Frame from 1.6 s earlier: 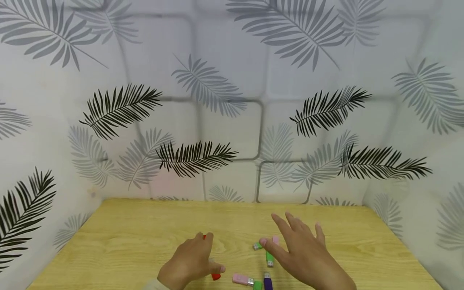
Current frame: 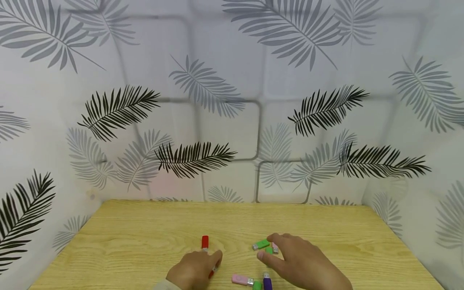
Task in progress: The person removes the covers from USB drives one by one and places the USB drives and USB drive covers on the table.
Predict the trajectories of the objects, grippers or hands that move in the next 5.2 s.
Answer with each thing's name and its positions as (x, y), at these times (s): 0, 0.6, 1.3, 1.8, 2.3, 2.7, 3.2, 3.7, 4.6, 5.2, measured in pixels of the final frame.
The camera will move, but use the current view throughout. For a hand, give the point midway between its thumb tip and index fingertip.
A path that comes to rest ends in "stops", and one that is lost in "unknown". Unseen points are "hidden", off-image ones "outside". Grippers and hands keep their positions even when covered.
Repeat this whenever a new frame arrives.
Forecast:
red USB drive: (212, 272) (208, 265) (220, 256) (228, 271) (232, 274) (233, 273) (231, 279) (193, 254) (170, 255) (165, 263)
clear plastic USB cover: hidden (213, 260) (228, 252) (240, 269) hidden hidden hidden (266, 250) (295, 235) (301, 247)
left hand: (215, 263) (213, 257) (223, 253) (232, 265) (238, 267) (238, 268) (233, 272) (198, 252) (180, 246) (172, 251)
right hand: (261, 241) (259, 245) (248, 250) (241, 259) (243, 267) (244, 268) (243, 271) (263, 245) (289, 231) (303, 242)

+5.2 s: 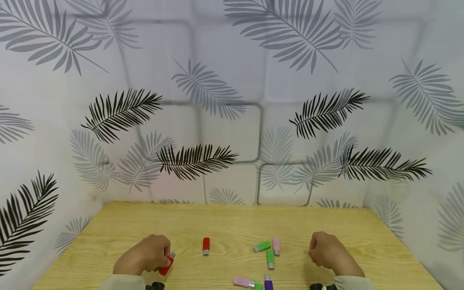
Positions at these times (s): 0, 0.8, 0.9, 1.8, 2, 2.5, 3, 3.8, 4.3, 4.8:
red USB drive: (206, 245) (206, 245) (206, 245) (206, 245) (206, 245) (208, 244) (207, 255) (229, 248) (238, 256) (238, 261)
clear plastic USB cover: (303, 249) (310, 264) (310, 265) hidden hidden hidden hidden hidden hidden hidden
clear plastic USB cover: (206, 253) (206, 253) (206, 253) (206, 253) (206, 253) hidden hidden (230, 254) hidden hidden
left hand: (174, 253) (174, 257) (174, 256) (191, 242) (205, 241) (215, 249) (212, 251) (235, 244) (244, 253) (241, 255)
right hand: (305, 244) (308, 254) (308, 254) (303, 247) (299, 244) (291, 241) (286, 239) (265, 242) (243, 259) (246, 250)

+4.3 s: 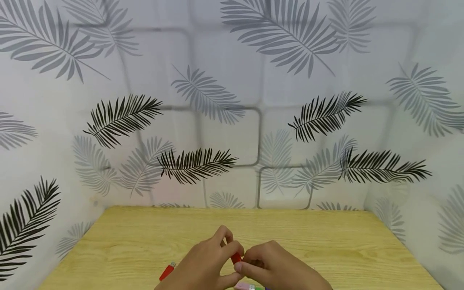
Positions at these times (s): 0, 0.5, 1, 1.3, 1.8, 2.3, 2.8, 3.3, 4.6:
red USB drive: (236, 258) (236, 263) (237, 272) (236, 273) (217, 269) (208, 258) (195, 249) (188, 257) (182, 277)
clear plastic USB cover: hidden hidden hidden hidden (281, 231) (282, 228) (277, 235) (288, 243) hidden
left hand: (244, 256) (241, 258) (242, 266) (241, 268) (224, 266) (216, 257) (205, 245) (196, 254) (186, 266)
right hand: (243, 262) (246, 253) (248, 256) (246, 258) (278, 232) (279, 226) (273, 229) (283, 239) (298, 247)

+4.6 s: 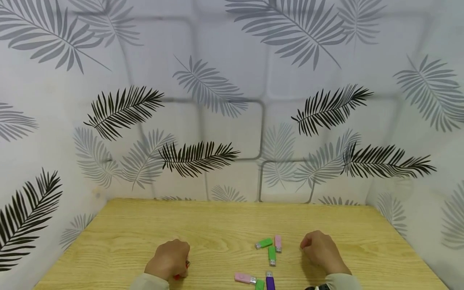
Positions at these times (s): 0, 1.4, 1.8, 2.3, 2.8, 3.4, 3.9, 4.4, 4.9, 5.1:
red USB drive: (184, 269) (177, 278) stops
pink USB drive: (244, 278) (241, 278) (241, 278) (242, 265) (243, 258) (237, 266) (234, 270) (232, 275) (212, 258) (210, 257)
clear plastic USB cover: (253, 280) hidden hidden hidden hidden (250, 262) (247, 268) (256, 260) (265, 251) (271, 244)
left hand: (188, 259) (201, 254) (210, 256) (218, 256) (228, 251) (240, 259) (239, 263) (237, 267) (215, 258) (214, 254)
right hand: (299, 241) (247, 267) (246, 268) (245, 257) (247, 249) (243, 255) (246, 264) (249, 268) (264, 249) (270, 239)

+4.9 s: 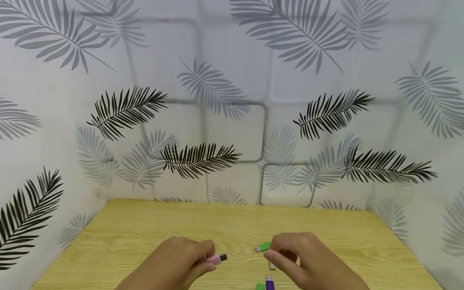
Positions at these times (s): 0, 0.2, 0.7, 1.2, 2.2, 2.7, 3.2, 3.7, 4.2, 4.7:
pink USB drive: (215, 259) (212, 259) (209, 254) (199, 266) (187, 279) (185, 279) stops
purple USB drive: (270, 284) (270, 284) (270, 284) (270, 284) (270, 284) (270, 284) (270, 284) (269, 284) (274, 283) (249, 262)
clear plastic USB cover: (267, 254) (273, 246) (282, 233) (295, 241) hidden hidden hidden hidden hidden hidden
left hand: (216, 259) (215, 256) (214, 249) (205, 256) (187, 264) (186, 264) (192, 263) (200, 263) (206, 259) (243, 249)
right hand: (266, 252) (272, 242) (277, 227) (289, 235) (300, 258) (299, 259) (288, 259) (268, 269) (270, 264) (246, 240)

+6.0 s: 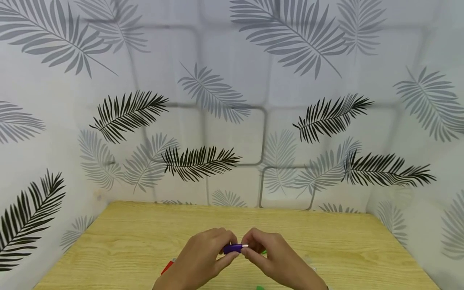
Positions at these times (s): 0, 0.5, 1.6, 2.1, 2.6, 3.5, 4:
purple USB drive: (233, 249) (231, 246) (233, 248) (233, 248) (224, 240) (211, 247) (206, 267)
clear plastic USB cover: (245, 246) (244, 246) (245, 249) (245, 250) (253, 245) (289, 227) (296, 245)
left hand: (238, 242) (239, 241) (236, 242) (236, 242) (225, 233) (214, 242) (209, 259)
right hand: (242, 240) (241, 243) (245, 246) (246, 246) (256, 239) (283, 221) (292, 238)

